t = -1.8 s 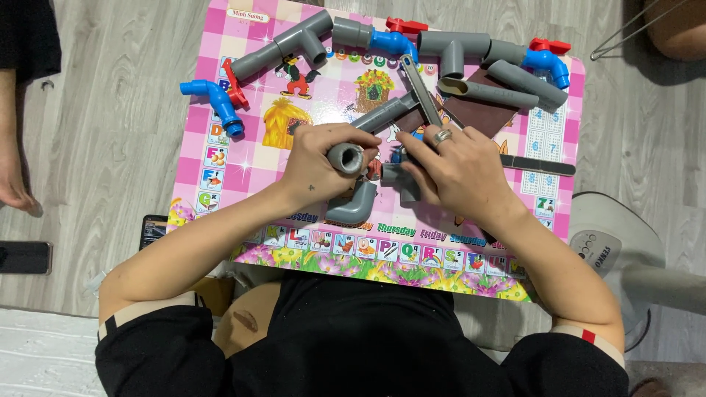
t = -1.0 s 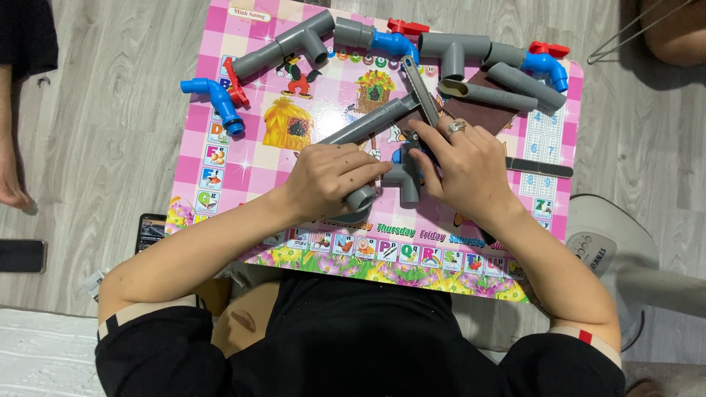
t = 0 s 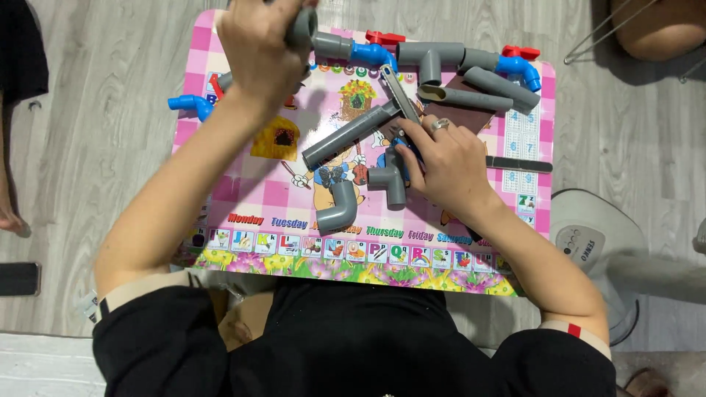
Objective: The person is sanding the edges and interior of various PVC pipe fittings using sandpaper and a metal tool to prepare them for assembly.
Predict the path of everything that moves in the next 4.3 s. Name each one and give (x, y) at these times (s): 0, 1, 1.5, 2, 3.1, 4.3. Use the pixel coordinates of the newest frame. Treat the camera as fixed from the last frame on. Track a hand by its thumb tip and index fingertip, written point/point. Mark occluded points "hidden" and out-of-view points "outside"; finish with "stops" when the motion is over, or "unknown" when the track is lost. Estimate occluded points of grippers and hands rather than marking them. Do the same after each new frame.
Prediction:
short gray PVC pipe coupling: (300, 26) (355, 149) (362, 146) (359, 147) (355, 145) (352, 153)
small blue-handled metal cutters: (409, 148) (404, 152) (402, 155) (399, 156) (400, 153) (393, 160)
left hand: (306, 23)/(319, 6) (362, 156)/(365, 131) (359, 151)/(368, 126) (357, 153)/(362, 130) (358, 147)/(360, 123) (354, 162)/(361, 136)
right hand: (400, 144)/(398, 119) (396, 146)/(384, 117) (392, 146)/(385, 117) (387, 153)/(385, 129) (384, 154)/(378, 127) (382, 161)/(381, 140)

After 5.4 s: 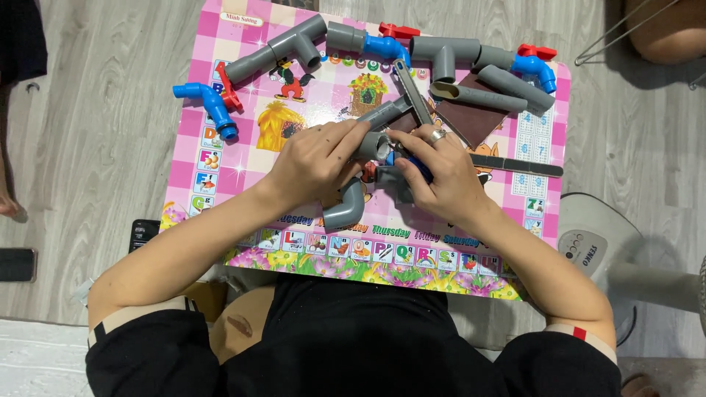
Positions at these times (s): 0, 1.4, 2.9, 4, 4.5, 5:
short gray PVC pipe coupling: (372, 147) (361, 163) (372, 166) (367, 171) (360, 172) (365, 162)
small blue-handled metal cutters: (410, 161) (393, 173) (397, 169) (393, 173) (393, 176) (403, 174)
left hand: (370, 151)/(370, 122) (369, 179)/(365, 154) (371, 152)/(366, 142) (363, 175)/(369, 157) (361, 186)/(383, 165) (371, 178)/(376, 149)
right hand: (397, 157)/(388, 133) (389, 180)/(386, 155) (389, 175)/(383, 151) (388, 178)/(387, 155) (387, 186)/(390, 158) (394, 182)/(389, 143)

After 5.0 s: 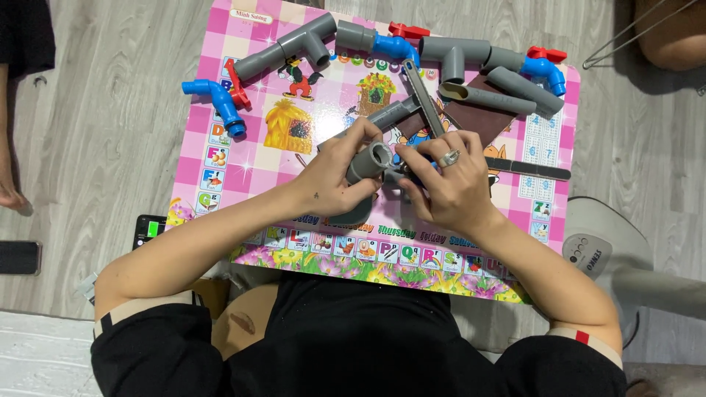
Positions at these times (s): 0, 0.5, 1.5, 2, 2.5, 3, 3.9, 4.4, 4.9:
short gray PVC pipe coupling: (370, 161) (369, 162) (367, 162) (367, 165) (364, 163) (363, 165) (365, 162) (371, 193) (367, 159)
left hand: (376, 177)/(380, 149) (373, 176)/(373, 145) (375, 177)/(374, 145) (376, 174)/(371, 145) (375, 174)/(372, 145) (377, 174)/(370, 147) (382, 173)/(369, 149) (385, 184)/(377, 179) (384, 171)/(377, 152)
right hand: (399, 181)/(394, 142) (397, 178)/(395, 147) (400, 179)/(389, 147) (395, 178)/(391, 155) (395, 181)/(388, 153) (393, 179)/(384, 146) (390, 179)/(381, 146) (400, 179)/(384, 181) (402, 164)/(398, 142)

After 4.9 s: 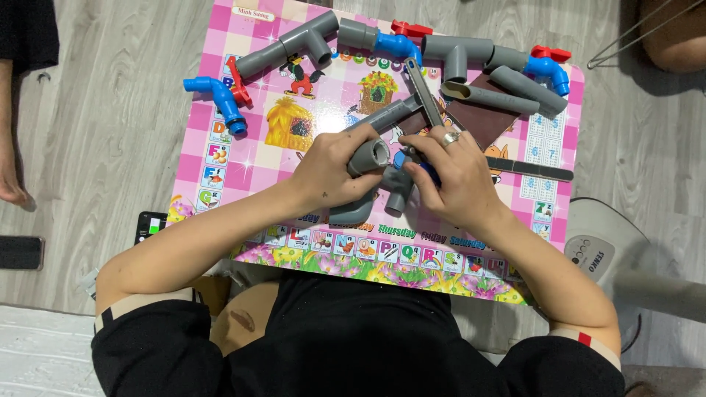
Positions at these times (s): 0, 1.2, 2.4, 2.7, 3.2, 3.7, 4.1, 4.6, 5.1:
short gray PVC pipe coupling: (370, 157) (376, 156) (378, 151) (371, 150) (381, 145) (385, 149) (385, 149) (382, 156) (380, 148)
left hand: (386, 168)/(380, 149) (391, 169)/(385, 142) (381, 168)/(388, 128) (378, 170)/(378, 133) (382, 157)/(390, 124) (382, 156)/(395, 127) (383, 158)/(395, 129) (381, 162)/(388, 131) (384, 161)/(384, 123)

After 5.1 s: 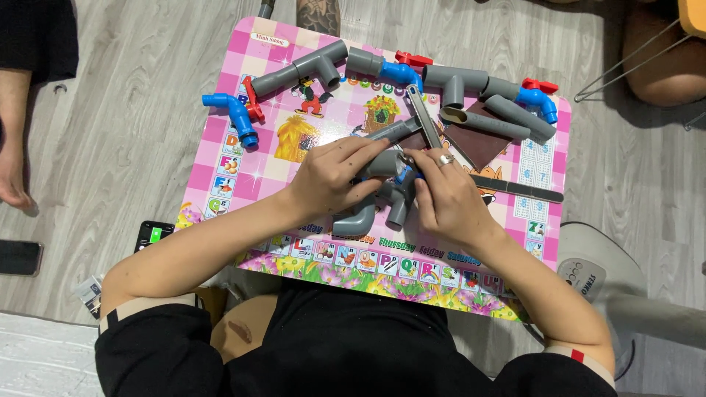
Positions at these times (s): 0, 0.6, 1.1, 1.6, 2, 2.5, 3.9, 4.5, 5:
short gray PVC pipe coupling: (383, 164) (383, 174) (372, 173) (366, 172) (365, 171) (373, 176) (377, 180) (373, 172) (378, 179)
small blue-handled metal cutters: (413, 170) (411, 179) stops
left hand: (386, 177)/(388, 141) (388, 174)/(378, 155) (376, 184)/(371, 172) (370, 191)/(375, 183) (371, 189)/(372, 185) (381, 178)/(376, 167) (386, 170)/(368, 167) (377, 176)/(372, 164) (381, 165)/(369, 162)
right hand: (418, 178)/(405, 150) (406, 182)/(413, 161) (403, 187)/(410, 170) (403, 189)/(410, 175) (402, 190)/(408, 174) (399, 183)/(400, 160) (396, 184)/(398, 159) (398, 181)/(404, 166) (395, 182)/(398, 164)

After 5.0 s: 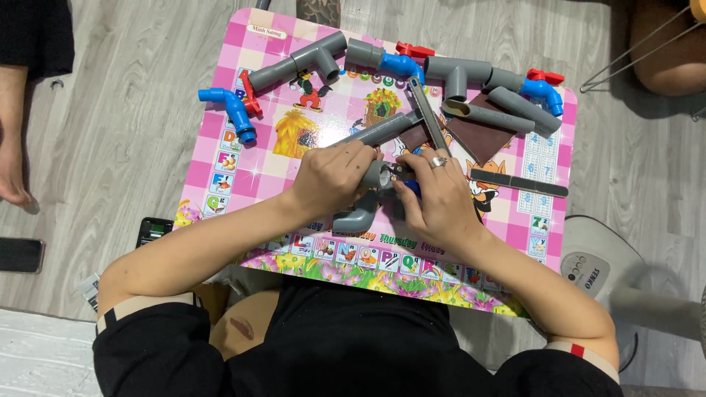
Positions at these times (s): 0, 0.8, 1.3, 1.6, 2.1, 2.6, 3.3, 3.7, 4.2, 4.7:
short gray PVC pipe coupling: (376, 175) (379, 186) (375, 189) (370, 193) (375, 196) (381, 191) (376, 196) (376, 199) (377, 189) (350, 186)
small blue-handled metal cutters: (407, 180) (408, 188) (407, 190) (406, 191) (413, 192) (407, 191) (406, 191) (408, 190) (419, 189) (422, 177)
left hand: (379, 161)/(366, 157) (379, 175)/(372, 170) (375, 194)/(377, 179) (371, 201)/(374, 193) (377, 192)/(383, 183) (378, 180)/(381, 170) (374, 201)/(382, 191) (374, 205)/(382, 203) (382, 205)/(393, 172) (326, 156)/(315, 133)
right hand: (393, 178)/(396, 160) (401, 181)/(408, 174) (404, 184)/(412, 181) (403, 178)/(415, 183) (407, 181)/(410, 177) (399, 187)/(406, 182) (405, 182)/(415, 185) (405, 177)/(418, 181) (420, 176)/(426, 178) (424, 177)/(422, 161)

